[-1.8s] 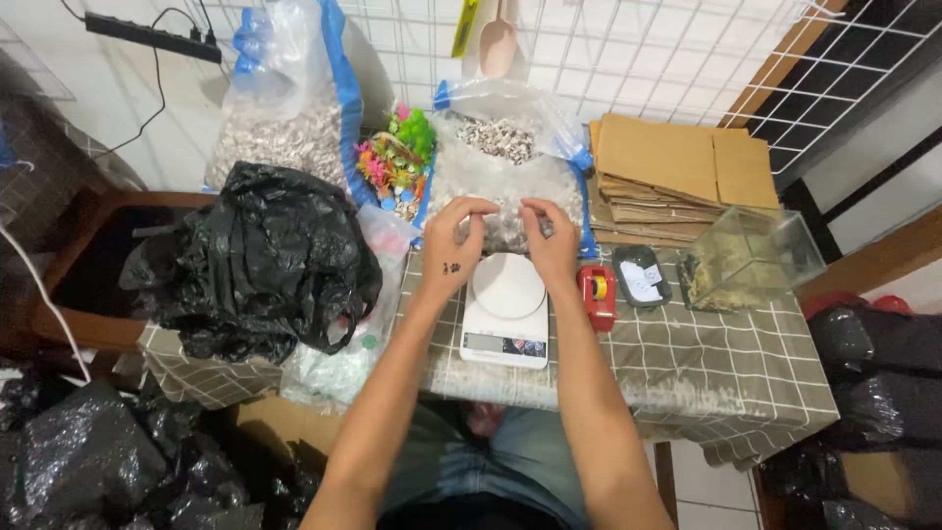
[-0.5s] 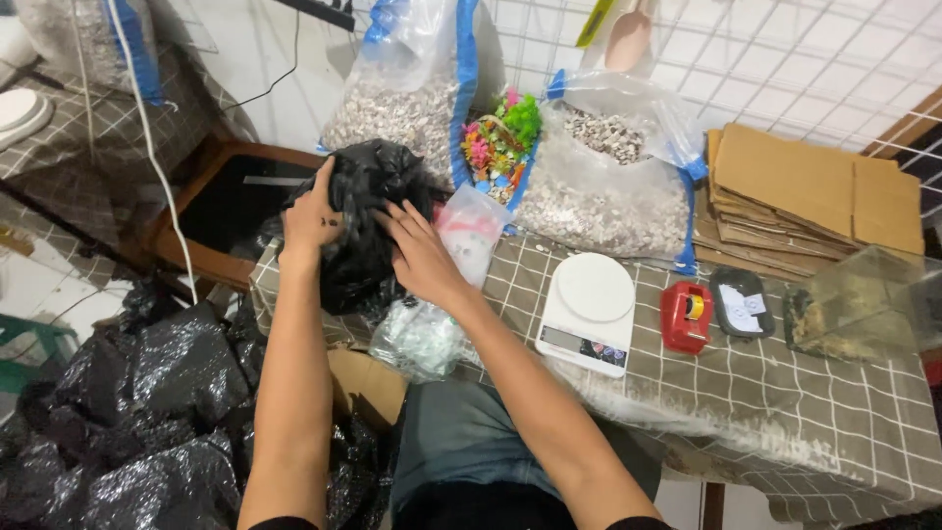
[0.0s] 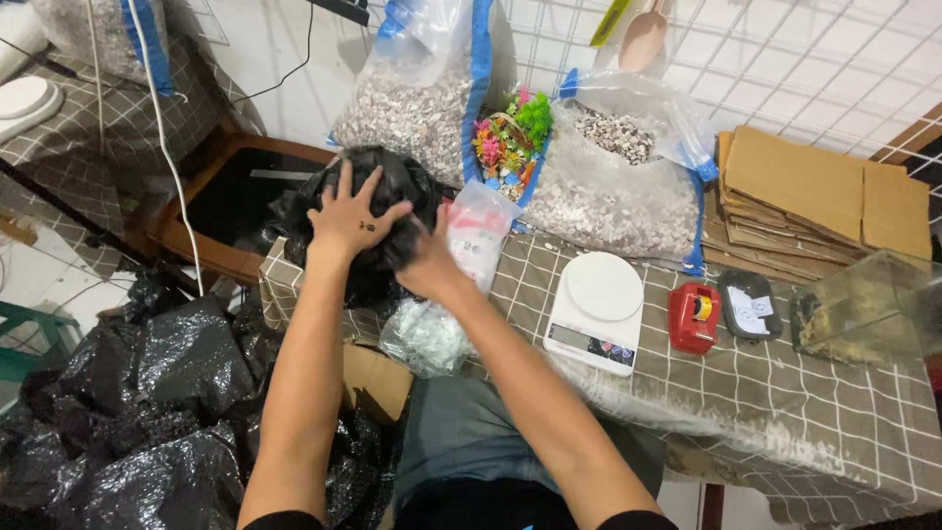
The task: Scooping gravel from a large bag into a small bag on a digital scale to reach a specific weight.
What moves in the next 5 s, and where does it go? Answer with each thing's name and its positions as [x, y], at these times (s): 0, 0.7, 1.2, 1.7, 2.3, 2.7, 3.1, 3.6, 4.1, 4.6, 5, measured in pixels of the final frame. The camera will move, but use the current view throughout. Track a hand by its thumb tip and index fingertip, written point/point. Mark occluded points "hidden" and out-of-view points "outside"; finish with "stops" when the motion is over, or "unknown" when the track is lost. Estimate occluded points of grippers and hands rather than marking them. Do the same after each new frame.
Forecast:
small clear plastic bag: [480, 224] [472, 219] [593, 157] [648, 203] [634, 228] [622, 225] [642, 232] [636, 234] [634, 225] [647, 236] [639, 227]
left hand: [409, 202]/[379, 169] [388, 203]/[384, 183] [523, 184]/[533, 178] [638, 207]/[645, 205] [609, 214]/[607, 205] [597, 205]/[595, 199] [621, 240]/[636, 209] [618, 219]/[632, 208] [606, 217]/[614, 198] [629, 237]/[642, 211] [610, 218]/[618, 218]
right hand: [396, 267]/[381, 234] [466, 244]/[465, 234] [638, 175]/[640, 179] [652, 217]/[655, 216] [651, 224]/[653, 214] [622, 228]/[628, 222] [663, 215]/[667, 214] [641, 217]/[642, 213] [623, 230]/[638, 204] [653, 224]/[659, 212] [629, 225]/[656, 210]

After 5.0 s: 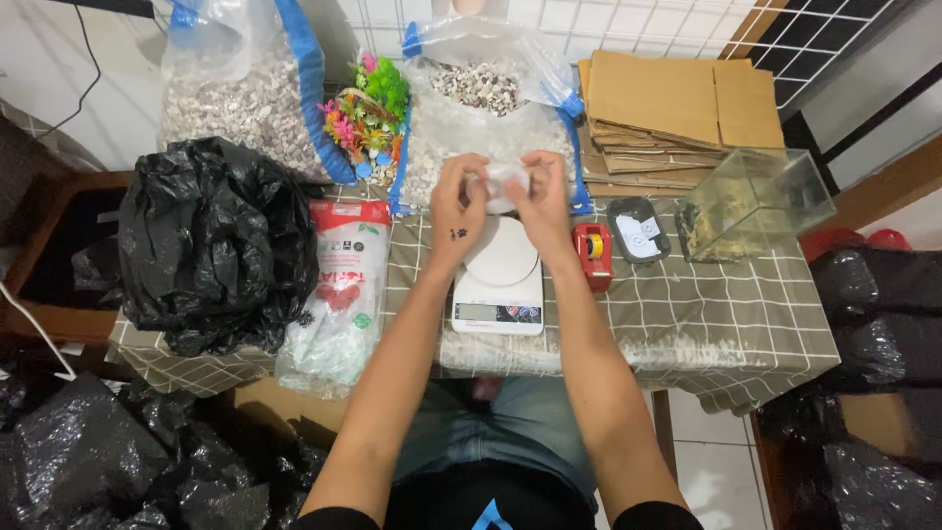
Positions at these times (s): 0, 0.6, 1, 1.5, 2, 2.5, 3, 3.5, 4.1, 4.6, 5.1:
small clear plastic bag: [502, 185] [503, 190] [519, 190] [507, 180] [508, 179] [496, 183] [478, 164] [432, 102] stops
pale pink plastic scoop: [467, 6] [467, 6] [467, 6] [467, 6] [467, 6] [467, 6] [467, 6] [467, 6] outside [499, 39] [479, 73]
left hand: [479, 181]/[486, 179] [477, 178]/[496, 174] [503, 195]/[505, 196] [498, 193]/[509, 180] [499, 196]/[516, 188] [482, 180]/[488, 165] [454, 173]/[461, 153] [417, 105]/[420, 91] [418, 104]/[422, 94] [425, 116]/[426, 99] [425, 121]/[429, 100]
right hand: [501, 183]/[524, 160] [517, 173]/[529, 163] [529, 187]/[539, 168] [526, 180]/[509, 185] [520, 181]/[524, 179] [490, 194]/[497, 175] [506, 165]/[512, 157] [462, 139]/[467, 122] outside [498, 24]/[511, 14] [487, 77]/[478, 71]

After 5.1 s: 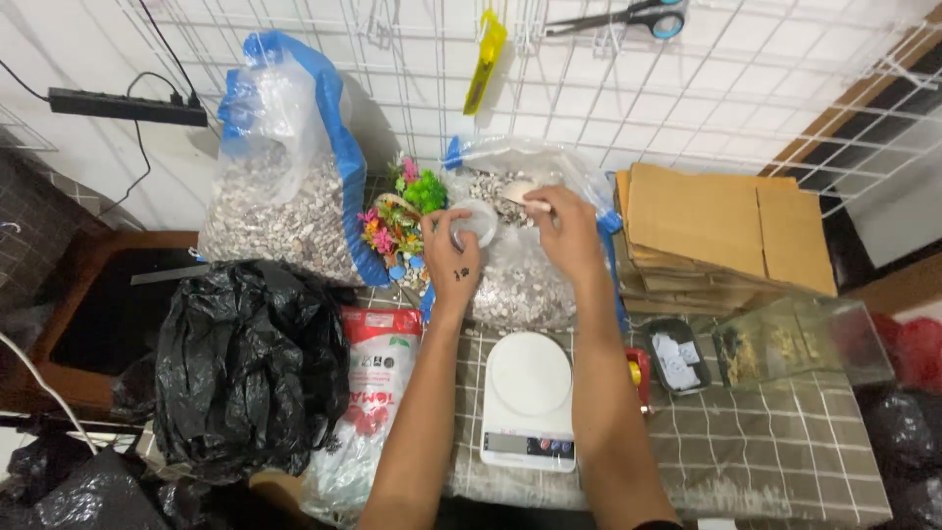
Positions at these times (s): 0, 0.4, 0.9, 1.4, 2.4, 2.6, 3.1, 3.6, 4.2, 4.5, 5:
small clear plastic bag: [473, 224] [477, 224] [482, 223] [488, 214] [503, 223] [503, 223] [498, 222] stops
pale pink plastic scoop: [523, 194] [556, 204] [564, 206] [542, 212] [554, 205] [532, 219] [526, 214] [549, 207] [531, 210] [556, 207] [519, 214]
left hand: [465, 237]/[470, 218] [475, 228]/[473, 215] [477, 239]/[484, 207] [484, 230]/[484, 200] [522, 244]/[496, 225] [523, 243]/[497, 224] [521, 242]/[493, 222] [505, 229]/[487, 227] [491, 222]/[491, 215] [488, 225]/[493, 207] [476, 219]/[482, 199]
right hand: [532, 205]/[523, 201] [571, 192]/[577, 195] [586, 190]/[588, 197] [553, 222]/[552, 221] [578, 207]/[593, 213] [552, 215]/[563, 217] [545, 211]/[554, 211] [564, 207]/[574, 209] [535, 215]/[541, 225] [578, 207]/[585, 215] [540, 210]/[550, 221]

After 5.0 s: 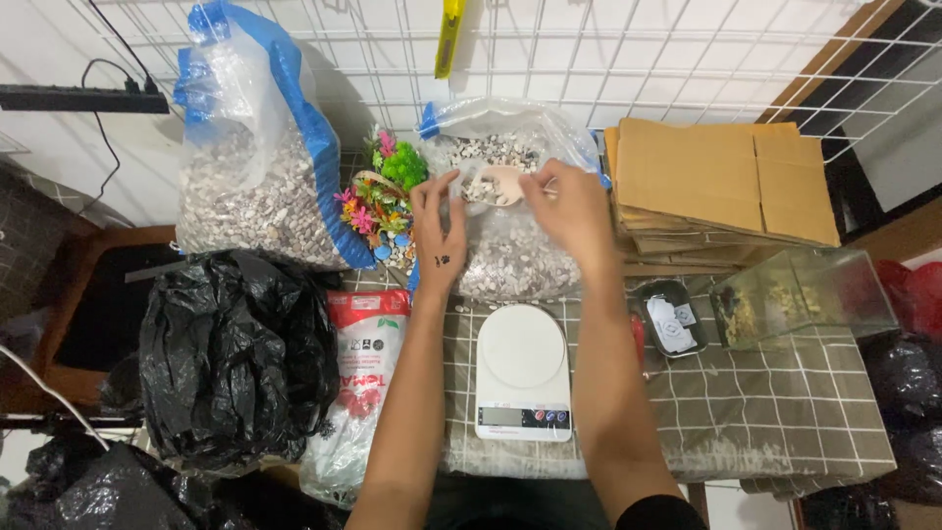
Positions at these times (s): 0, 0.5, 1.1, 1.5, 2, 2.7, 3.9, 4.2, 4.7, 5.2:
small clear plastic bag: [474, 188] [478, 193] [473, 191] [473, 191] [473, 189] [477, 190] [468, 185] [469, 185] [442, 192] [441, 197]
pale pink plastic scoop: [502, 184] [495, 182] [546, 185] [512, 177] [539, 168] [500, 179] [560, 170] [570, 161] [529, 172] [491, 173]
left hand: [452, 194]/[458, 171] [443, 194]/[458, 173] [483, 206]/[467, 175] [491, 210]/[473, 178] [489, 214]/[461, 164] [484, 214]/[463, 167] [478, 207]/[461, 169] [479, 206]/[462, 171] [432, 207]/[429, 201] [431, 217]/[424, 214]
right hand: [519, 179]/[531, 189] [501, 190]/[516, 188] [557, 190]/[573, 190] [517, 194]/[524, 192] [547, 177]/[552, 184] [514, 193]/[520, 186] [574, 170]/[582, 168] [577, 168]/[581, 161] [548, 177]/[539, 169] [527, 200]/[509, 181]

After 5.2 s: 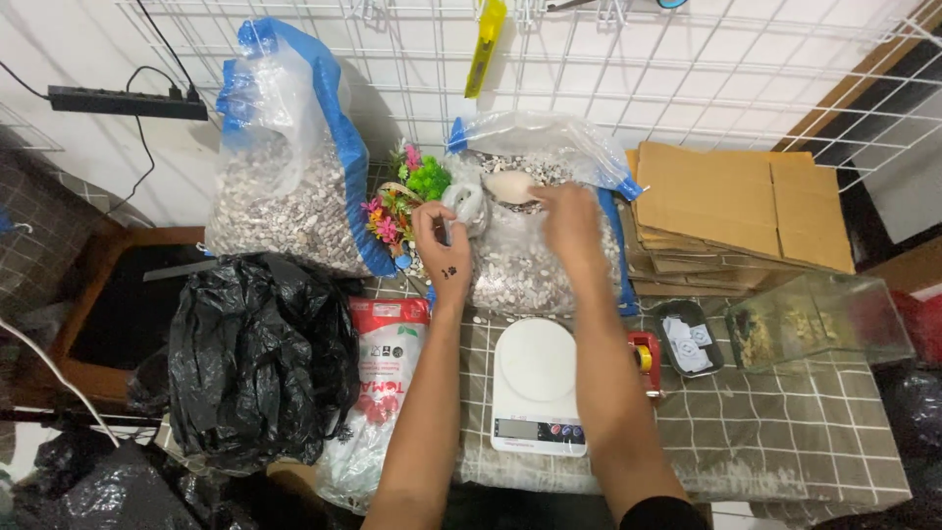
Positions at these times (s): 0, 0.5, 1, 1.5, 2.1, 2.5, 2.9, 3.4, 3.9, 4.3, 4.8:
small clear plastic bag: [465, 208] [483, 203] [487, 203] [494, 202] [495, 211] [497, 201] stops
pale pink plastic scoop: [512, 187] [581, 195] [546, 195] [561, 188] [537, 194] [523, 189] [519, 189] [581, 210] [577, 218] [565, 192] [555, 187]
left hand: [454, 226]/[448, 224] [468, 208]/[476, 201] [475, 209]/[479, 198] [474, 221]/[484, 187] [484, 218]/[491, 189] [486, 215]/[488, 202] stops
right hand: [546, 214]/[529, 195] [612, 195]/[599, 193] [569, 204]/[560, 202] [587, 191]/[580, 195] [558, 196]/[561, 191] [539, 196]/[539, 191] [536, 194]/[530, 186] [599, 214]/[600, 208] [592, 220]/[591, 215] [579, 194]/[578, 187] [572, 194]/[563, 186]

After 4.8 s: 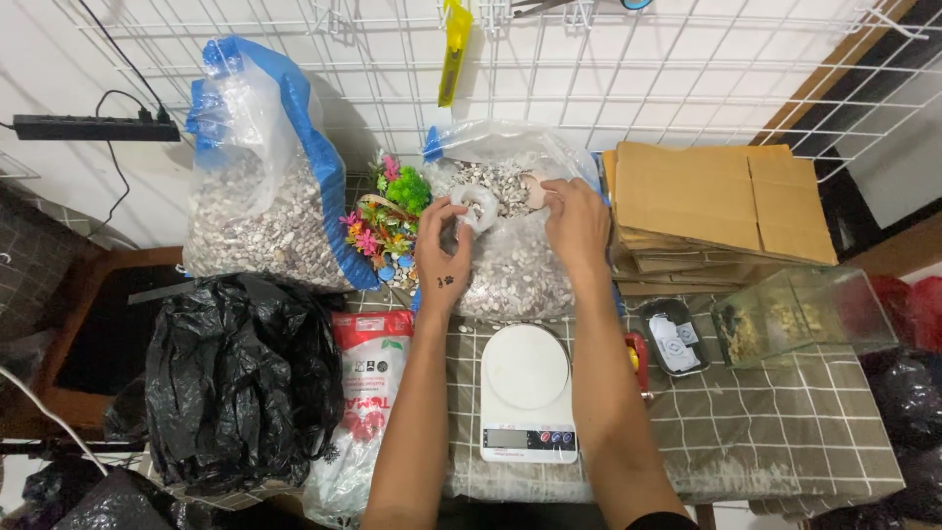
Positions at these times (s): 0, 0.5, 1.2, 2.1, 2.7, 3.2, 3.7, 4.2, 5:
pale pink plastic scoop: [534, 191] [529, 194] [498, 197] [520, 203] [533, 196] [510, 197] [494, 199] [487, 199] [526, 165]
left hand: [463, 222]/[464, 210] [464, 222]/[466, 209] [454, 220]/[457, 209] [449, 217]/[450, 211] [461, 228]/[463, 208] [462, 228]/[469, 207] [460, 225]/[463, 214] [459, 225]/[460, 219] [448, 223]/[443, 217]
right hand: [552, 198]/[542, 190] [549, 196]/[543, 191] [528, 192]/[514, 184] [536, 212]/[538, 205] [545, 206]/[556, 203] [531, 206]/[534, 197] [512, 208]/[510, 195] [505, 217]/[500, 206] [536, 172]/[550, 161]

